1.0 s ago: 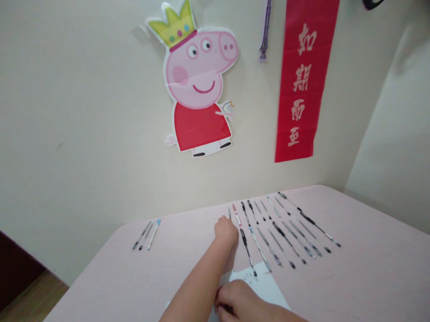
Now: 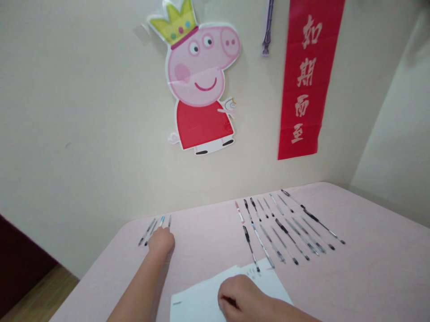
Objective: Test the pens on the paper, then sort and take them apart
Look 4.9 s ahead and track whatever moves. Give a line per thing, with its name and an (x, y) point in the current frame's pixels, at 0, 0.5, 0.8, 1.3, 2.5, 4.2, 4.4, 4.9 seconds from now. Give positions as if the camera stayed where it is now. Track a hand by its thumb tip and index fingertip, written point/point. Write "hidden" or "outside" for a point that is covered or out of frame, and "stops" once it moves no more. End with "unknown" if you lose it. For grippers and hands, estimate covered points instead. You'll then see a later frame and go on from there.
gray translucent pen: (181, 223) (166, 226) stops
black-capped pen with grip: (251, 247) (251, 247) (251, 247) (251, 247) (175, 227) (180, 225) stops
pink and white pen: (239, 213) (239, 213) (239, 213) (239, 213) (239, 213) (235, 214) (226, 220) (186, 222)

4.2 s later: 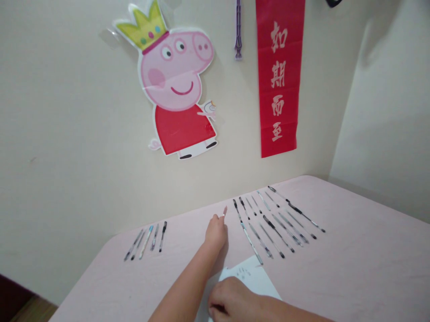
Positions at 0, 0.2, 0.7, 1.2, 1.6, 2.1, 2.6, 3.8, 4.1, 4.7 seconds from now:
pink and white pen: (223, 216) (214, 224) (174, 230) (170, 230) (170, 229) (170, 233) stops
pale pen with light blue cap: (252, 244) (252, 244) (252, 244) (252, 244) (252, 244) (252, 245) (223, 245) (110, 288) (109, 297) (109, 297)
left hand: (223, 225)/(225, 224) (207, 231)/(209, 230) (170, 242)/(173, 239) (169, 241)/(170, 235) (173, 238)/(172, 233) (252, 238)/(244, 241) (223, 245)/(221, 246) (119, 276)/(118, 281) (194, 240)/(191, 239) unknown
right hand: (214, 314)/(210, 319) (214, 314)/(211, 320) (215, 312)/(214, 320) (215, 312)/(211, 320) (215, 312)/(211, 319) outside outside (216, 318)/outside (216, 319)/outside (216, 320)/outside

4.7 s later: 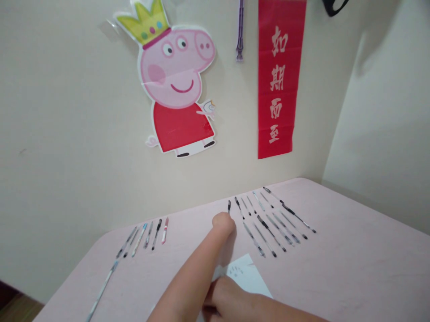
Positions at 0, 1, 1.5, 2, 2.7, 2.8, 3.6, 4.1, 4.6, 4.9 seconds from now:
gray pen with gray grip: (254, 239) (254, 239) (254, 239) (254, 239) (223, 233) (205, 236) (123, 292) (123, 289) (113, 292) (113, 292)
right hand: (208, 318)/(203, 321) (209, 316)/outside (208, 315)/outside (209, 318)/(201, 319) (209, 315)/(205, 321) (208, 314)/(206, 321) (210, 314)/outside (209, 313)/(206, 321) (214, 276)/(213, 282) (258, 232)/(254, 230)

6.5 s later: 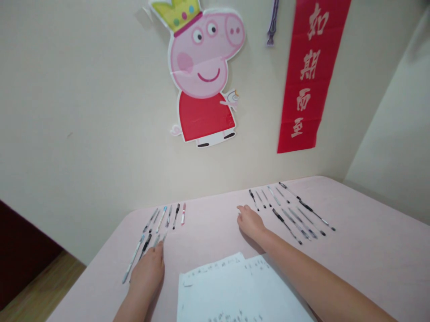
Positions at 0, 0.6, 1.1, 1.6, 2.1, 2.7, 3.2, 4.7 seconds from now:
black-capped clear pen: (253, 199) (236, 213) (213, 229) (173, 244) (170, 248) (166, 243) stops
slim gray pen with black tip: (260, 199) (260, 199) (260, 199) (260, 199) (260, 199) (261, 198) (235, 219) (174, 243)
left hand: (159, 255)/(161, 243) (158, 252)/(159, 244) (184, 245)/(185, 238) (177, 248)/(182, 242) (171, 250)/(173, 240) (193, 252)/(196, 242) (193, 253)/(198, 246) (173, 249)/(176, 242)

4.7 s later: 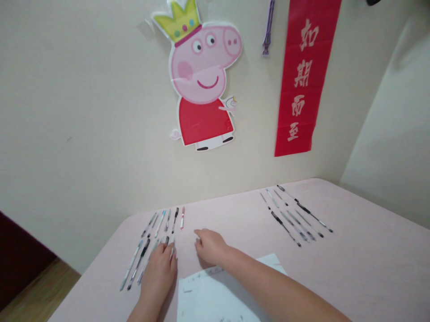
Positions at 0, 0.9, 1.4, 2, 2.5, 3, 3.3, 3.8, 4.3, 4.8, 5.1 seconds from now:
black-capped pen with grip: (286, 228) (252, 231) (186, 253) (188, 238) stops
slim gray pen with black tip: (265, 201) (265, 201) (265, 201) (265, 201) (266, 200) (229, 216) (200, 223) (196, 221) (191, 218) stops
left hand: (173, 253)/(176, 246) (175, 257)/(180, 256) (172, 255)/(178, 254) (172, 254)/(176, 248) (185, 257)/(188, 251) (182, 257)/(187, 251) (183, 257)/(187, 251) (183, 257)/(188, 251) (183, 257)/(187, 252) (184, 257)/(186, 251) (197, 259)/(200, 251)
right hand: (197, 243)/(194, 234) (254, 238)/(246, 230) (184, 267)/(184, 263) (196, 242)/(193, 236) (267, 210)/(264, 210) (230, 223)/(228, 224) (196, 233)/(197, 233) (194, 237)/(193, 233) (189, 230)/(187, 228) (212, 220)/(208, 213) (268, 205)/(265, 201)

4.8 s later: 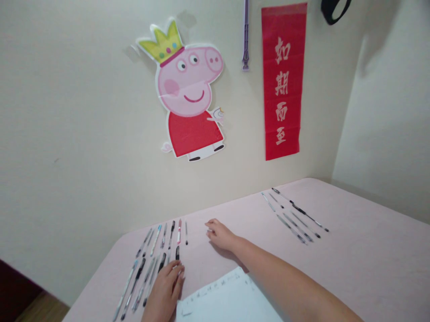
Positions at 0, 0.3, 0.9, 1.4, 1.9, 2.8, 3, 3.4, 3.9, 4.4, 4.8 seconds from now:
white pen with blue cap: (269, 202) (267, 200) (238, 219) (193, 262) (189, 254) (188, 258) stops
gray pen with gray grip: (292, 229) (292, 229) (292, 229) (292, 229) (292, 229) (292, 229) (289, 228) (252, 236) (195, 234) (193, 228) (193, 225)
left hand: (182, 275)/(184, 268) (195, 275)/(198, 267) (215, 293)/(220, 282) (218, 310)/(227, 309) (208, 303)/(213, 312) (211, 290)/(215, 290) (213, 292)/(219, 292) (214, 293)/(221, 292) (211, 286)/(217, 289) stops
right hand: (209, 232)/(205, 224) (264, 210)/(261, 206) (244, 226)/(238, 223) (197, 283)/(192, 271) (189, 275)/(187, 264) (251, 225)/(249, 220) (288, 228)/(283, 225) (257, 240)/(253, 236) (196, 239)/(195, 241) (191, 242)/(192, 236) (192, 237)/(191, 233)

